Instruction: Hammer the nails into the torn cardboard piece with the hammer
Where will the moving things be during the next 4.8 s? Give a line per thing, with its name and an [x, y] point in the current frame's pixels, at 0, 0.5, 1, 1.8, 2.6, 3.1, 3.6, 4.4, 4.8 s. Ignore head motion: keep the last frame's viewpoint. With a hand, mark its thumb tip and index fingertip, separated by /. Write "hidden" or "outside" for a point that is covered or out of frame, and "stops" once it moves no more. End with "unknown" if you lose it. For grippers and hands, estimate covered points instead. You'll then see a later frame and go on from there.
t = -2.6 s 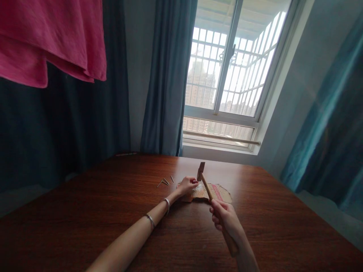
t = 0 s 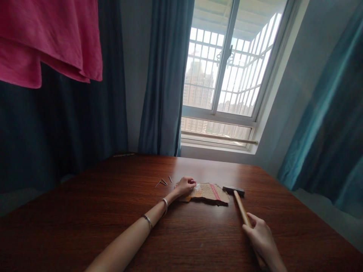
metal nail: [158, 184] [158, 184] [158, 184] hidden [159, 182] [191, 173] [201, 178] [204, 177] [200, 183]
left hand: [196, 185]/[196, 185] [196, 185]/[196, 185] [198, 185]/[196, 185] [165, 177]/[164, 177] [165, 182]/[161, 179] [190, 176]/[190, 176] [199, 180]/[200, 181] [194, 168]/[194, 169] [196, 174]/[196, 173]
right hand: [246, 225]/[245, 214] [248, 228]/[245, 220] [220, 195]/[220, 187] [207, 188]/[204, 186] [207, 187]/[203, 186] [204, 183]/[201, 179] [203, 181]/[200, 177] [206, 176]/[204, 175] [201, 182]/[199, 181]

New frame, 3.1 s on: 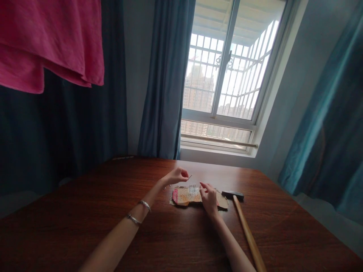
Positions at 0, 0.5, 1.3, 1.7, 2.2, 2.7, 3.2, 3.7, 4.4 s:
metal nail: [189, 177] [200, 183] [203, 181] [198, 188] stops
left hand: [188, 180]/[189, 180] [198, 184]/[199, 185] [192, 172]/[193, 173] [195, 178]/[195, 177] [197, 187]/[198, 183] [197, 187]/[198, 186] stops
right hand: [202, 187]/[199, 183] [202, 185]/[199, 182] [205, 180]/[203, 179] [200, 186]/[198, 186] [199, 186]/[196, 186] [198, 188]/[196, 187] [198, 190]/[195, 189] [229, 203]/[228, 197] [248, 228]/[246, 232]

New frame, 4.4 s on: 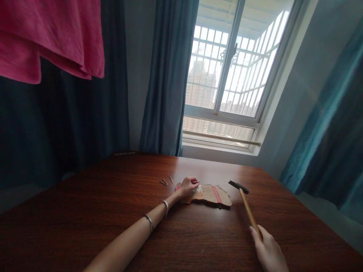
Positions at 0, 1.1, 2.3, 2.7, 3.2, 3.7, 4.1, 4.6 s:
wooden-handled hammer: [250, 213] [215, 203] [214, 205] [239, 211] [245, 215] stops
left hand: [198, 184]/[199, 185] [198, 185]/[199, 186] [198, 185]/[198, 186] [198, 186]/[199, 186] [198, 186]/[199, 186] [198, 186]/[198, 185] [198, 187]/[199, 181] [172, 173]/[171, 173]
right hand: [252, 227]/[250, 231] [217, 209]/[214, 214] [215, 211]/[214, 221] [240, 224]/[239, 220] [249, 231]/[247, 225] [250, 232]/[249, 226] [249, 231]/[251, 224] [216, 183]/[216, 180]

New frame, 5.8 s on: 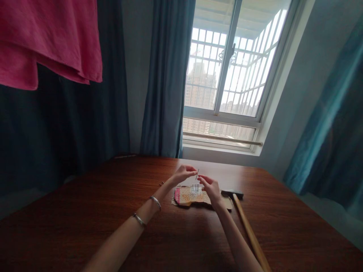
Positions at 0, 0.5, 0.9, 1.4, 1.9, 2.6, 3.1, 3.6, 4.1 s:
wooden-handled hammer: [244, 219] [244, 219] [244, 219] [244, 219] [244, 219] [244, 219] [246, 221] [226, 206] [219, 206]
metal nail: [197, 175] [203, 179] [201, 186] [200, 189] stops
left hand: [197, 173]/[196, 174] [199, 173]/[199, 175] [198, 179]/[198, 180] [202, 185]/[201, 182] [202, 187]/[201, 186] stops
right hand: [201, 178]/[198, 176] [203, 180]/[201, 179] [202, 185]/[199, 185] [202, 188]/[199, 187] [202, 189]/[199, 190] [247, 218]/[250, 212] [246, 227]/[246, 231] [231, 210]/[225, 210] [222, 206]/[216, 207]

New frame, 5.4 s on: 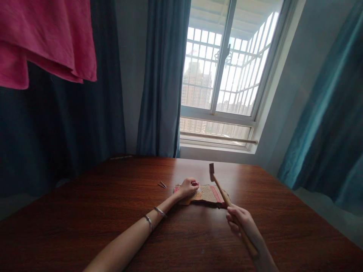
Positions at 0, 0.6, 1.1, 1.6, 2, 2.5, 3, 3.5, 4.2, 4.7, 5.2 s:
wooden-handled hammer: [227, 202] [247, 217] stops
metal nail: [161, 186] [161, 186] [161, 186] [161, 186] [161, 186] [160, 187] [165, 179] [200, 178] [202, 185] stops
left hand: [198, 186]/[198, 187] [199, 186]/[198, 187] [199, 186]/[198, 186] [188, 176]/[184, 178] [163, 188]/[160, 185] [166, 187]/[161, 184] [169, 180]/[164, 180] [200, 179]/[199, 181] [195, 177]/[195, 177] [197, 181]/[196, 179] [201, 185]/[200, 183]
right hand: [227, 208]/[226, 211] [250, 230]/[243, 222] [251, 231]/[248, 223] [251, 230]/[253, 220] [216, 189]/[217, 186] [211, 185]/[210, 183] [211, 184]/[209, 182] [200, 180]/[198, 178] [202, 184]/[200, 183] [202, 186]/[200, 185] [202, 186]/[200, 187]

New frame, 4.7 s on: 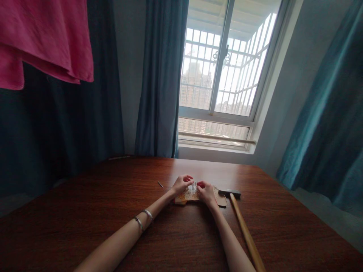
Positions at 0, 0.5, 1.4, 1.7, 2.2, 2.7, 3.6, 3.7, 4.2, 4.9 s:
wooden-handled hammer: [240, 219] [240, 219] [240, 219] [240, 219] [237, 206] [215, 203] [212, 203] [211, 203] [216, 204] [235, 215]
left hand: [194, 181]/[193, 180] [198, 185]/[197, 184] stops
right hand: [199, 186]/[196, 185] [198, 186]/[196, 187] [243, 230]/[247, 225] [245, 236]/[245, 235] [238, 217]/[237, 221] [218, 206]/[214, 208] [215, 205]/[211, 209] [215, 206]/[211, 210] [219, 209]/[215, 212] [235, 224]/[235, 219]

